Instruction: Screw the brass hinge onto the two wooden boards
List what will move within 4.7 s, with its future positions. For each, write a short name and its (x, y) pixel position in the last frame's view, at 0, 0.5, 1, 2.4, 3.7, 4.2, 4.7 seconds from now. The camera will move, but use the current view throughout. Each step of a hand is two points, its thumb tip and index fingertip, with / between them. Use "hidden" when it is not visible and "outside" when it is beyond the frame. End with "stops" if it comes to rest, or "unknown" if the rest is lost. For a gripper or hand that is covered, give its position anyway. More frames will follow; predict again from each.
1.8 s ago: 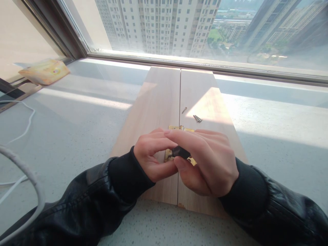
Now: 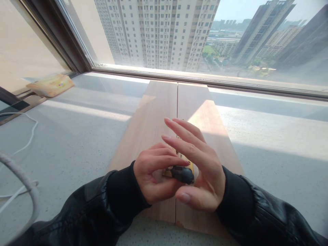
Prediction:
black-handled screwdriver: (181, 174) (182, 173) (184, 172) (181, 163) (183, 160) (186, 160) (186, 157)
left hand: (185, 181)/(193, 166) (184, 178)/(195, 166) (184, 177)/(194, 168) (185, 172)/(185, 160) (184, 169)/(183, 158) (186, 168)/(186, 158) (185, 165)/(185, 155)
right hand: (173, 203)/(162, 139) (175, 209)/(161, 153) (178, 183)/(168, 158) (181, 172)/(179, 158) (205, 176)/(192, 140) (201, 152)/(206, 160) unknown

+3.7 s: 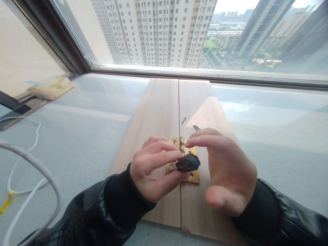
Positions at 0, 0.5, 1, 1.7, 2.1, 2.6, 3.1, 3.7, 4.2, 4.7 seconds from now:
black-handled screwdriver: (187, 163) (189, 163) (190, 160) (182, 145) (181, 144) (180, 139) (175, 136) (178, 139) (174, 155) (177, 156)
light wooden board with chipped corner: (203, 133) (203, 133) (203, 133) (203, 133) (205, 131) (205, 132) (206, 134) (203, 133) (199, 141) (199, 141)
left hand: (189, 173)/(187, 161) (190, 172)/(189, 161) (189, 169)/(188, 158) (181, 155)/(181, 148) (180, 154)/(179, 148) (180, 148)/(179, 145) (176, 145)/(176, 140) (177, 150)/(175, 147) (172, 163)/(179, 157) (189, 169)/(175, 157)
right hand: (213, 185)/(196, 142) (207, 155)/(212, 163) unknown

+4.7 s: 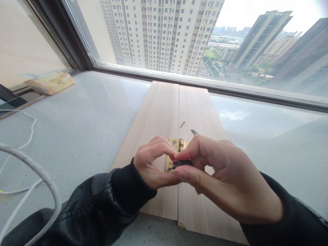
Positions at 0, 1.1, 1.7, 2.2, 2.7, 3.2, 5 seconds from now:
black-handled screwdriver: (181, 164) (183, 150) (181, 149) (174, 142) (173, 140) (170, 137) (148, 136)
small metal screw: hidden hidden (195, 137) (189, 136) (181, 137) (180, 136) hidden
left hand: (191, 177)/(178, 164) (185, 160)/(187, 155) (184, 158)/(183, 155) (177, 151)/(177, 148) (176, 148)/(175, 146) (174, 144)/(172, 143) (148, 141)/(145, 141)
right hand: (176, 167)/(180, 165) (201, 134)/(197, 133) (202, 137)/(197, 134) (193, 137)/(190, 134) (194, 135)/(190, 136) (182, 134)/(185, 138) unknown

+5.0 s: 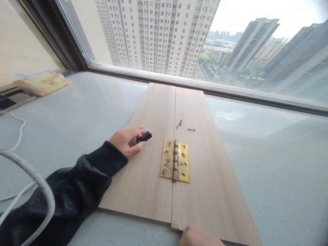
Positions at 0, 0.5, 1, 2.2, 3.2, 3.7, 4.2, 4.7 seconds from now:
small metal screw: hidden hidden hidden (184, 146) (176, 146) (180, 146) stops

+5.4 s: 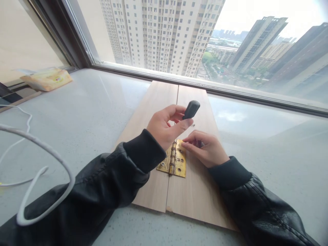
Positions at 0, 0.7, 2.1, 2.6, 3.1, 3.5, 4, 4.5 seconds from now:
black-handled screwdriver: (190, 112) (194, 129) (197, 128) (198, 132) (200, 132) stops
left hand: (193, 122)/(189, 116) (197, 137)/(197, 132) (190, 136)/(197, 130) (167, 119)/(166, 119) (162, 124)/(160, 126) stops
right hand: (183, 143)/(184, 144) (220, 126)/(208, 115) (192, 127)/(193, 122) (188, 135)/(190, 134) (193, 136)/(196, 132) (198, 137)/(193, 133) (191, 130)/(193, 125) (196, 134)/(199, 134)

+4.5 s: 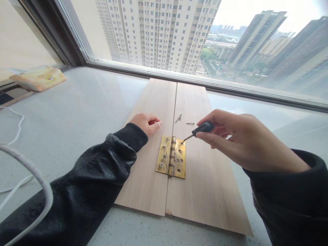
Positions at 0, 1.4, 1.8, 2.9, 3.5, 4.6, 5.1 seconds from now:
right hand: (198, 134)/(201, 133) (195, 130)/(195, 130) (197, 136)/(203, 137) (198, 136)/(204, 136) (191, 130)/(193, 124) (195, 128)/(196, 125) (205, 138)/(200, 134)

